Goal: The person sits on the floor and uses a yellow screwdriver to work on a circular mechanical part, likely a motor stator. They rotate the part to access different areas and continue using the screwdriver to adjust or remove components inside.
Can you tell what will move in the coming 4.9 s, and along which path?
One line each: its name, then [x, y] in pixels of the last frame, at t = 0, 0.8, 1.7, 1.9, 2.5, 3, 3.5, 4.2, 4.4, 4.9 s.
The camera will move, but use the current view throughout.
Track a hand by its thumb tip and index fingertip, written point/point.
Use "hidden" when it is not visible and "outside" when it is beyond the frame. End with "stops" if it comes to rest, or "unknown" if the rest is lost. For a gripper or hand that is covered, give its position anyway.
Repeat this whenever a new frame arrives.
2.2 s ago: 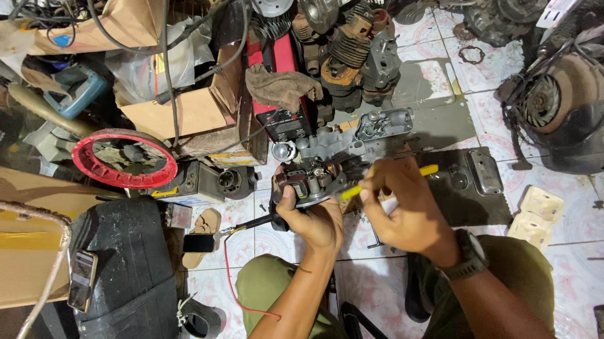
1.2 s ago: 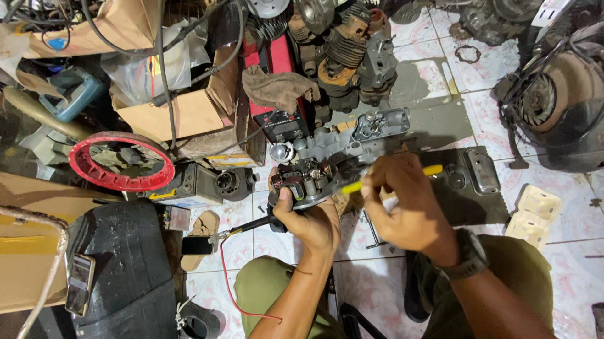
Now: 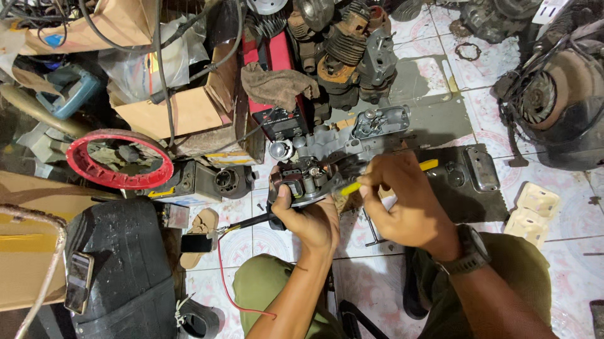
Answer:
yellow-handled wire brush: [387, 178] [402, 169] [381, 178] [389, 173] [384, 180] [387, 179] [402, 169] [382, 186] [379, 193] [384, 187]
left hand: [280, 190]/[281, 168] [265, 181]/[294, 159] [281, 173]/[312, 158] [278, 174]/[306, 158] [281, 174]/[310, 158] [269, 180]/[304, 157] [256, 178]/[305, 144] [242, 182]/[291, 134] stops
right hand: [368, 189]/[370, 192] [388, 178]/[389, 175] [359, 188]/[362, 195] [365, 182]/[368, 188] [358, 194]/[361, 198] [363, 191]/[368, 199] [381, 177]/[382, 181] [359, 201]/[364, 205] [351, 211]/[353, 213] [358, 201]/[363, 205]

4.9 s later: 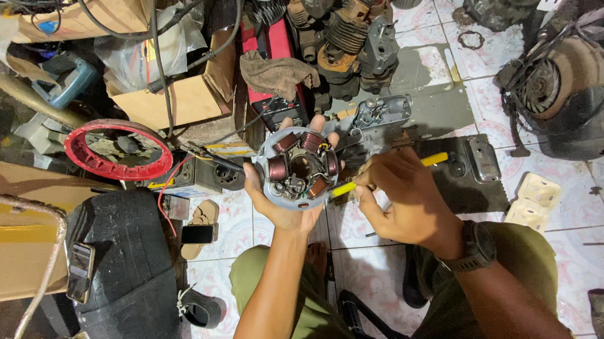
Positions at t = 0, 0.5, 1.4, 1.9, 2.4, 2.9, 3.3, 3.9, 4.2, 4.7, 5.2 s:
yellow-handled wire brush: [388, 175] [376, 185] [385, 176] [375, 184] [379, 181] [384, 181] [378, 186] [372, 190] [374, 191] stops
left hand: [247, 169]/[288, 123] [252, 166]/[289, 124] [261, 168]/[294, 125] [263, 172]/[293, 128] [264, 170]/[298, 127] [262, 171]/[295, 128] [263, 174]/[290, 129] [265, 182]/[284, 129] [264, 177]/[283, 124] [282, 180]/[282, 127] [266, 179]/[273, 130]
right hand: [361, 189]/[366, 194] [348, 203]/[350, 209] [358, 193]/[365, 198] [347, 204]/[352, 205] [354, 199]/[359, 200] [354, 198]/[364, 202] [350, 203]/[353, 206] [344, 207]/[354, 212] [345, 206]/[349, 209] [350, 206]/[353, 212] [350, 204]/[357, 209]

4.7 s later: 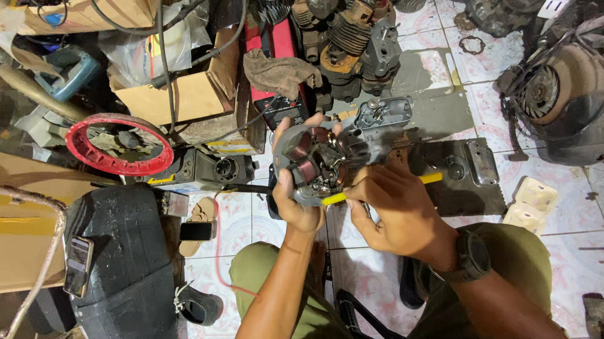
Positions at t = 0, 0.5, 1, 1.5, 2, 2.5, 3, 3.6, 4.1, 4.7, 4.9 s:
yellow-handled wire brush: [381, 188] [379, 189] [371, 190] [375, 193] [372, 192] [369, 191] [379, 191] [380, 195] [372, 197] stops
left hand: [284, 174]/[285, 123] [268, 174]/[276, 125] [271, 174]/[278, 131] [261, 176]/[273, 124] [268, 171]/[285, 125] [269, 169]/[287, 126] [267, 168]/[286, 125] [272, 168]/[291, 127] [274, 166]/[296, 129] [278, 166]/[291, 125] [277, 169]/[288, 124]

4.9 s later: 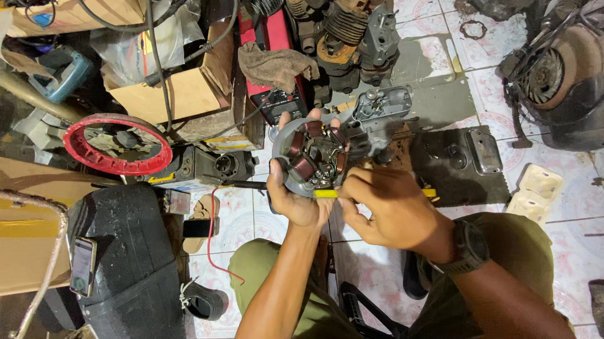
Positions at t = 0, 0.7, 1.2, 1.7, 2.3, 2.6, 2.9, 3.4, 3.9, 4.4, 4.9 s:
round stator plate with copper coils: [310, 156] [296, 159] [303, 162] [305, 167] [303, 165] [305, 167] [307, 168] [312, 166] stops
yellow-handled wire brush: [374, 193] [398, 173] [400, 155] [397, 159] [398, 159] [394, 156] [395, 156] [379, 170] [389, 160] [396, 154] [381, 170]
left hand: [273, 166]/[284, 119] [250, 166]/[282, 116] [260, 162]/[301, 124] [265, 166]/[304, 128] [261, 162]/[300, 125] [262, 159]/[301, 128] [270, 159]/[309, 137] [274, 161]/[318, 140] [277, 162]/[320, 140] [277, 162]/[320, 141] [280, 161]/[325, 143]
right hand: [341, 200]/[352, 207] [370, 179]/[374, 186] [370, 176]/[370, 169] [371, 177]/[369, 175] [370, 175]/[373, 175] [363, 175]/[369, 180] [368, 173]/[372, 178] [352, 190]/[352, 194] [357, 180]/[359, 182] [367, 168]/[379, 180] [351, 190]/[350, 190]

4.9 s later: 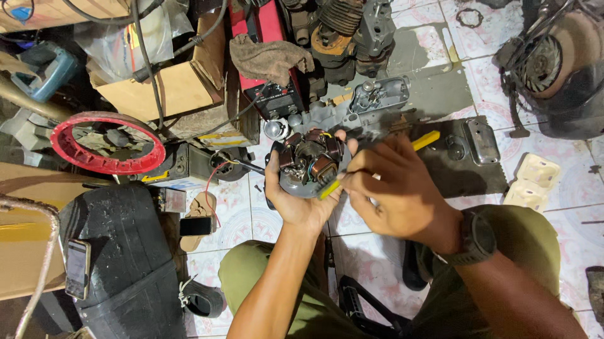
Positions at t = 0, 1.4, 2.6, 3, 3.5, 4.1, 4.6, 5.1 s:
yellow-handled wire brush: [379, 166] [386, 160] [393, 154] [384, 164] [393, 153] [383, 164] [399, 148] [385, 162]
left hand: [275, 158]/[321, 138] [279, 159]/[328, 138] [281, 159]/[336, 139] [280, 159]/[332, 141] [283, 160]/[332, 142] [284, 160]/[330, 143] [283, 161]/[339, 142] [284, 159]/[336, 142]
right hand: [349, 187]/[348, 187] [356, 180]/[358, 182] [360, 173]/[371, 179] [355, 186]/[350, 185] [362, 172]/[365, 175] [353, 186]/[353, 187] [371, 163]/[374, 171] [357, 182]/[352, 183]

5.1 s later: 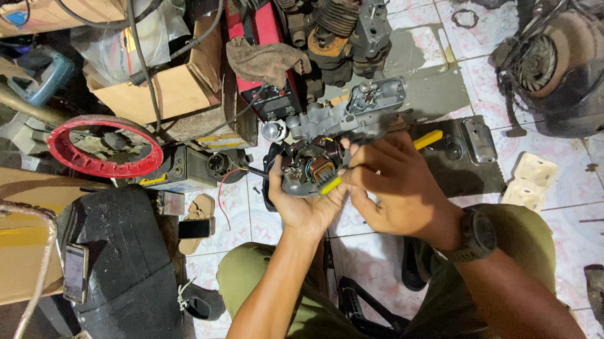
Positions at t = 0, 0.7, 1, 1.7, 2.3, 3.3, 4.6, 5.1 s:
yellow-handled wire brush: [380, 163] [379, 162] [380, 162] [376, 164] [380, 163] [384, 159] [381, 174] [367, 185]
left hand: [280, 161]/[332, 143] [281, 161]/[328, 144] [282, 162]/[332, 145] [281, 162]/[329, 144] [280, 162]/[327, 146] [279, 162]/[334, 145] [281, 159]/[334, 150] [260, 163]/[323, 146]
right hand: [352, 183]/[347, 184] [349, 185]/[347, 182] [352, 183]/[348, 182] [349, 185]/[347, 184] [350, 185]/[350, 182] [355, 177]/[359, 181] [350, 181]/[350, 174] [334, 188]/[329, 185]

